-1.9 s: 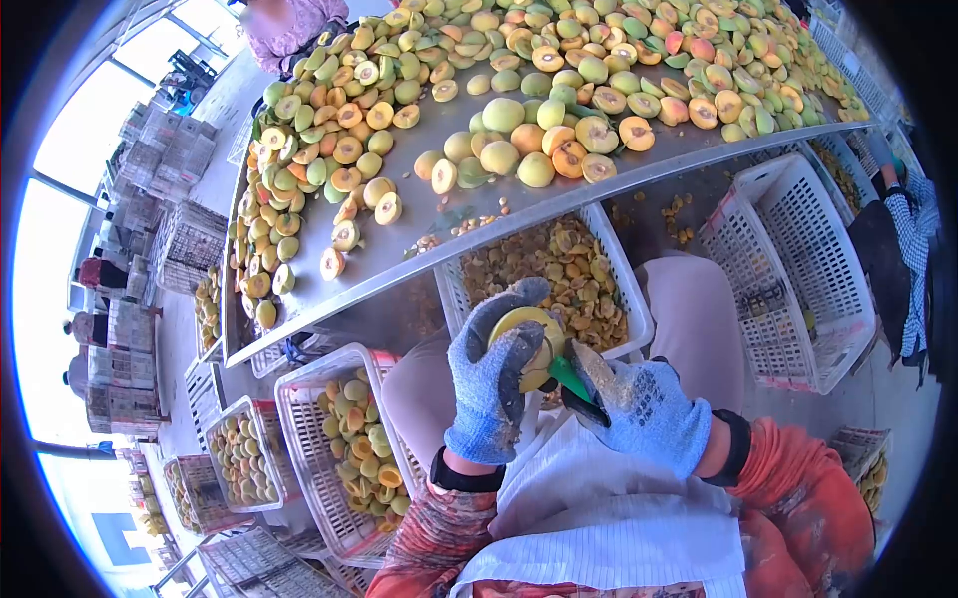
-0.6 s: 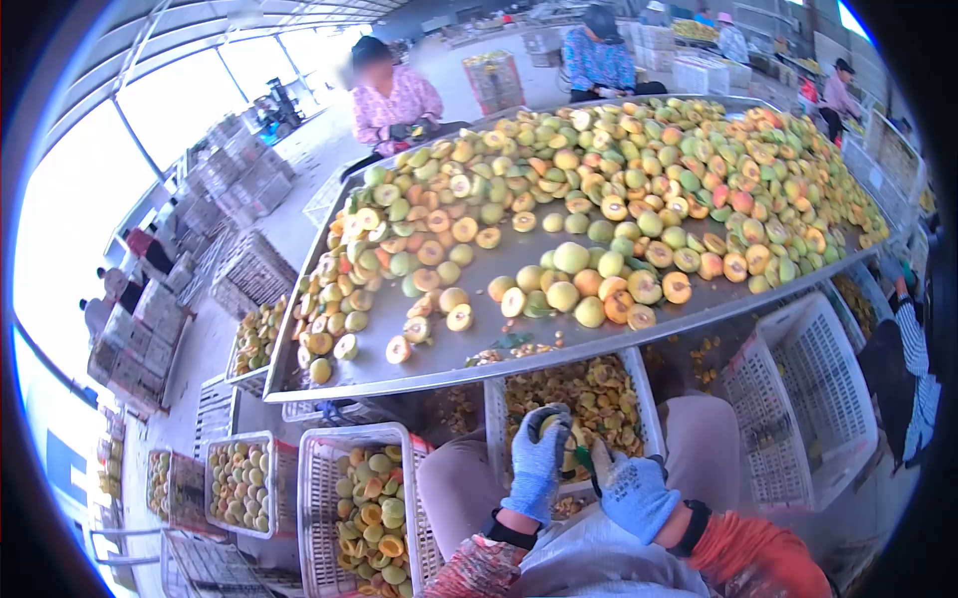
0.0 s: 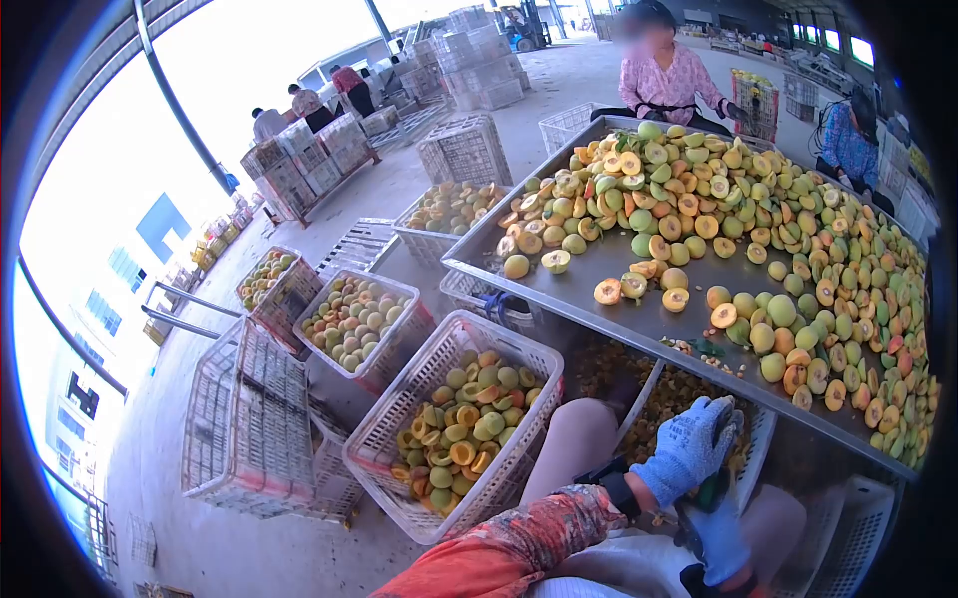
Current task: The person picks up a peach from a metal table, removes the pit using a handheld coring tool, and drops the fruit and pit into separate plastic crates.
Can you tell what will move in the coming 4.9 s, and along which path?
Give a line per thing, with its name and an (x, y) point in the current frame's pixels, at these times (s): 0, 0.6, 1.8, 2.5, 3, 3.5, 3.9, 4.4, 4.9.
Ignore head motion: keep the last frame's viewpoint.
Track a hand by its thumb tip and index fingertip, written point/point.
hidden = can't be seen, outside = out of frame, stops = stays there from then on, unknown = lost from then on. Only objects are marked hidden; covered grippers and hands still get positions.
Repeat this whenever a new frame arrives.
green-handled coring tool: (716, 487) (720, 468) (716, 469) (722, 459) (718, 458) (752, 448) (768, 435) (736, 441) (713, 457)
yellow-green peach half: hidden hidden (730, 437) (726, 434) (727, 432) (740, 424) (728, 403) (714, 445) (715, 435)
left hand: (728, 430)/(727, 404) (734, 418)/(731, 395) (735, 414)/(739, 404) (744, 410)/(747, 410) (746, 407)/(739, 417) (754, 394)/(753, 407) (728, 378)/(736, 387) (726, 433)/(728, 433) (718, 399)/(735, 404)
right hand: (688, 497)/(710, 467) (701, 488)/(707, 466) (700, 493)/(724, 470) (706, 482)/(710, 472) (705, 479)/(712, 468) (746, 465)/(737, 451) (752, 448)/(761, 437) (729, 453)/(741, 429) (705, 484)/(728, 458)

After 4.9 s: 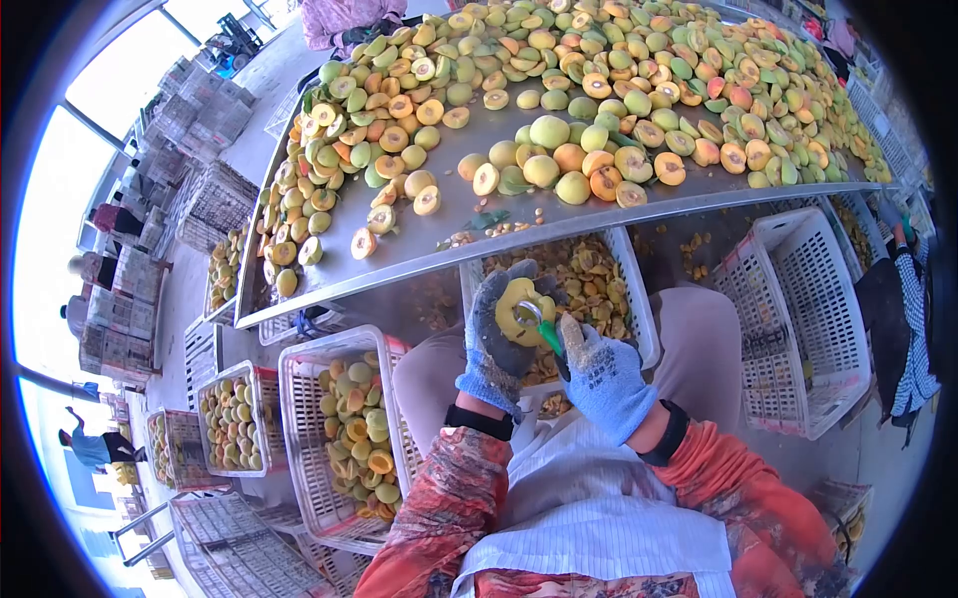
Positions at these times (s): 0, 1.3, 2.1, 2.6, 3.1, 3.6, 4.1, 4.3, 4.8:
green-handled coring tool: (546, 330) (574, 313) (559, 341) (526, 367) (538, 373) (540, 367) (562, 363) (578, 338) (574, 311)
orange-yellow peach half: (427, 200) (427, 200) (421, 272) (496, 344) (515, 352) (521, 335) (540, 316) (558, 293) (561, 267)
left hand: (494, 278)/(526, 265) (370, 238)/(372, 237) (410, 267)/(424, 242) (470, 315)/(499, 304) (494, 322)/(509, 312) (501, 300)/(523, 294) (534, 272)/(559, 281) (550, 246)/(576, 257) (555, 233)/(571, 241)
right hand: (561, 361)/(566, 320) (575, 333)/(582, 311) (558, 366)/(563, 336) (525, 396)/(542, 359) (534, 385)/(530, 399) (548, 394)/(554, 355) (572, 399)/(543, 374) (591, 372)/(561, 349) (570, 341)/(561, 318)

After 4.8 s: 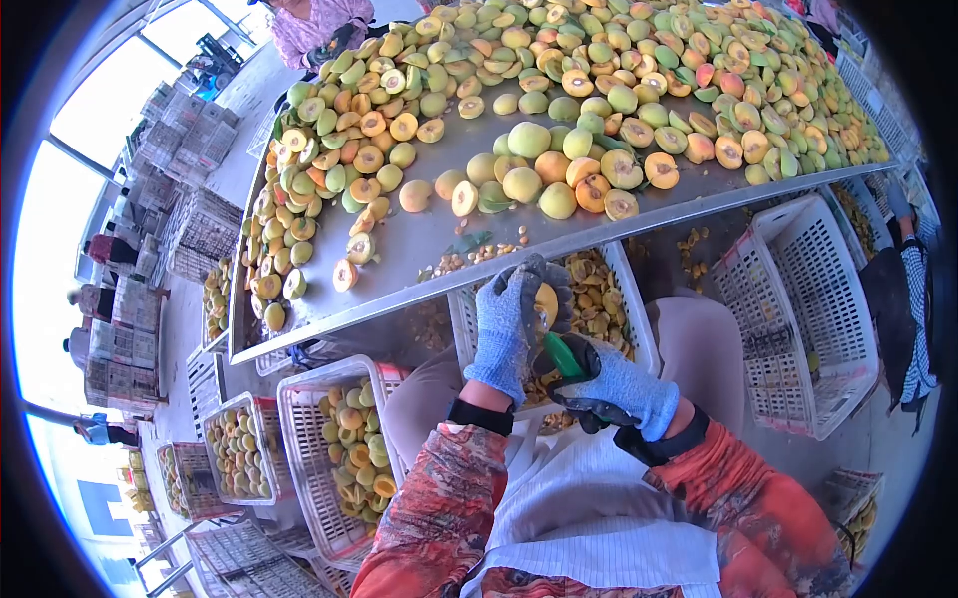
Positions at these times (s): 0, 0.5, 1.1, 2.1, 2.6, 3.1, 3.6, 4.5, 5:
green-handled coring tool: (560, 353) (570, 336) (572, 326) (522, 395) (516, 406) (521, 418) (528, 408) (567, 371) (580, 345)
orange-yellow peach half: (543, 306) (480, 291) hidden hidden hidden hidden hidden hidden hidden
orange peach half: (344, 275) (344, 275) (343, 268) (461, 371) (483, 397) (494, 406) (500, 393) (548, 330) hidden
left hand: (534, 267)/(554, 272) (462, 252)/(489, 257) (351, 267)/(321, 264) (440, 364)/(467, 342) (462, 372)/(489, 354) (471, 366)/(503, 363) (489, 353)/(502, 339) (542, 275)/(572, 296) (355, 360)/(350, 350)
right hand: (555, 387)/(547, 359) (587, 358)/(580, 328) (570, 347)/(582, 325) (520, 419)/(533, 377) (526, 432)/(534, 386) (540, 441)/(531, 398) (525, 427)/(525, 433) (567, 401)/(564, 381) (581, 361)/(594, 339)

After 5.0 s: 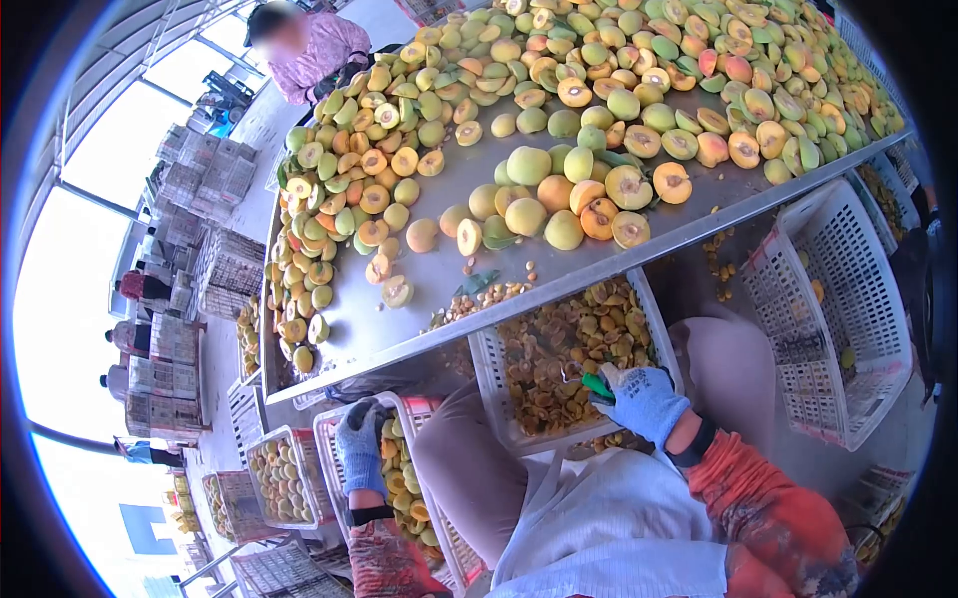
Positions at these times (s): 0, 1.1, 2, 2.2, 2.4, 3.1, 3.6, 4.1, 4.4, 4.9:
green-handled coring tool: (593, 384) (534, 419) (537, 444) (567, 454) (556, 416) (596, 425) (582, 413) (577, 378) (577, 384) (570, 419)
pale orange peach half: (469, 236) (469, 389) (519, 416) (533, 400) (542, 386) (570, 360) (565, 335) hidden hidden hidden
greenish-yellow peach half: (397, 290) (397, 290) (397, 290) (397, 290) (397, 290) (397, 290) (397, 290) (397, 290) (398, 290) (346, 361)
left hand: (375, 409)/(369, 398) (460, 385)/(477, 350) (490, 386)/(514, 375) (503, 376)/(523, 365) (514, 364)/(532, 353) (544, 322)/(568, 321) (558, 323)/(556, 301) (336, 414)/(334, 404) (401, 288)/(387, 286) (327, 353)/(342, 331)
right hand: (593, 401)/(608, 377) (530, 446)/(548, 417) (521, 465)/(529, 452) (547, 439)/(539, 459) (560, 425)/(557, 437) (595, 390)/(578, 429) (574, 389)/(562, 415) (570, 398)/(593, 387) (572, 407)/(592, 390) (568, 436)/(558, 426)

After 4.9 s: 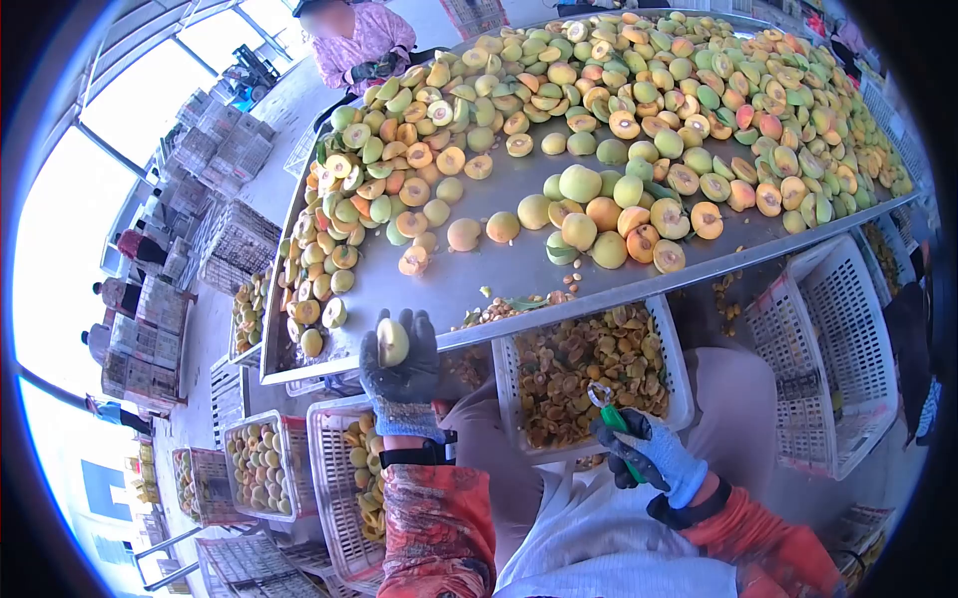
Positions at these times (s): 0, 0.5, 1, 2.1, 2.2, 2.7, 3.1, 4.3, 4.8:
green-handled coring tool: (614, 420) (548, 460) (539, 484) (566, 433) (560, 430) (583, 441) (578, 458) (560, 443) (563, 462)
greenish-yellow peach half: (392, 342) (504, 467) (502, 491) (547, 468) (548, 461) (552, 431) (549, 453) (537, 422) (549, 434)
left hand: (370, 331)/(387, 312) (492, 438)/(519, 419) (483, 456)/(503, 441) (535, 433)/(543, 418) (533, 426)/(538, 412) (532, 402)/(556, 387) (538, 430)/(554, 411) (511, 400)/(518, 382) (537, 402)/(550, 393)
right hand: (612, 435)/(599, 427) (582, 478)/(560, 439) (566, 506)/(550, 470) (553, 465)/(563, 432) (551, 458)/(563, 426) (585, 466)/(600, 427) (596, 482)/(598, 438) (566, 469)/(569, 426) (563, 497)/(566, 480)

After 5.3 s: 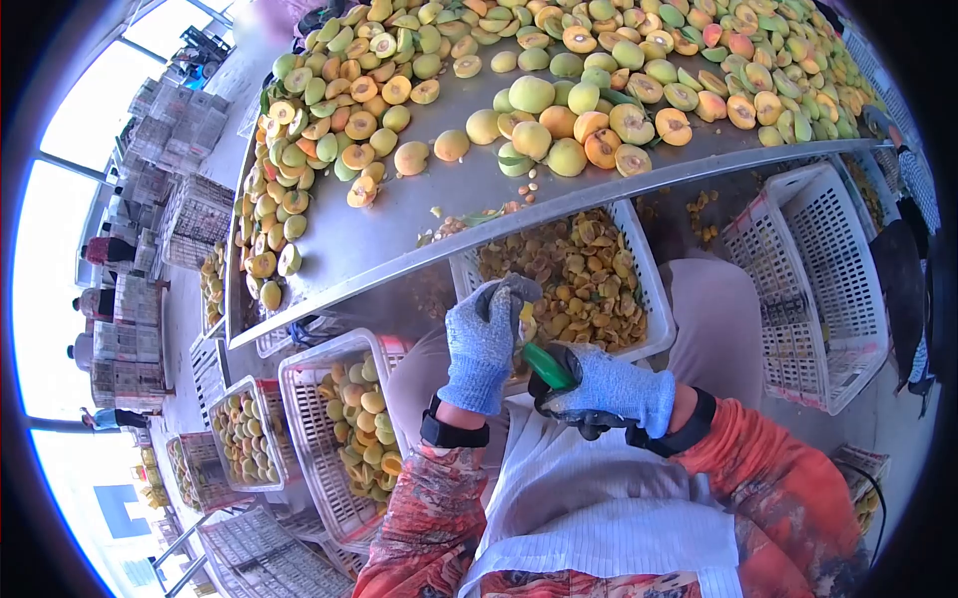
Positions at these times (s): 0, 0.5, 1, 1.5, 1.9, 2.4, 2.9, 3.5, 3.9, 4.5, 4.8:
green-handled coring tool: (543, 363) (588, 292) (611, 282) (603, 280) (549, 331) (532, 392) (547, 365) (578, 347) (600, 308) (612, 291) (583, 296)
greenish-yellow peach half: (524, 324) (441, 320) hidden hidden hidden hidden hidden hidden hidden hidden hidden
large yellow peach half: (531, 139) (531, 139) (531, 139) (485, 210) (511, 317) (508, 349) (516, 316) (524, 281) hidden hidden hidden
green-skinned peach half: (515, 158) (515, 158) (515, 158) (515, 158) (515, 158) (515, 158) (515, 158) (515, 158) (515, 158) (513, 161) (485, 275)
left hand: (514, 279)/(525, 281) (405, 291)/(438, 283) (478, 151)/(467, 124) (451, 189)/(488, 183) (477, 291)/(520, 281) (478, 329)/(483, 307) (513, 314)/(497, 289) (453, 258)/(488, 242) (340, 354)/(321, 335) (528, 163)/(514, 147) (459, 247)/(493, 235)
right hand: (541, 401)/(536, 372) (577, 330)/(595, 312) (607, 302)/(621, 293) (598, 303)/(607, 284) (576, 353)/(569, 309) (533, 420)/(533, 371) (542, 394)/(532, 367) (583, 384)/(564, 367) (611, 329)/(621, 301) (618, 313)/(625, 295) (591, 323)/(598, 280)

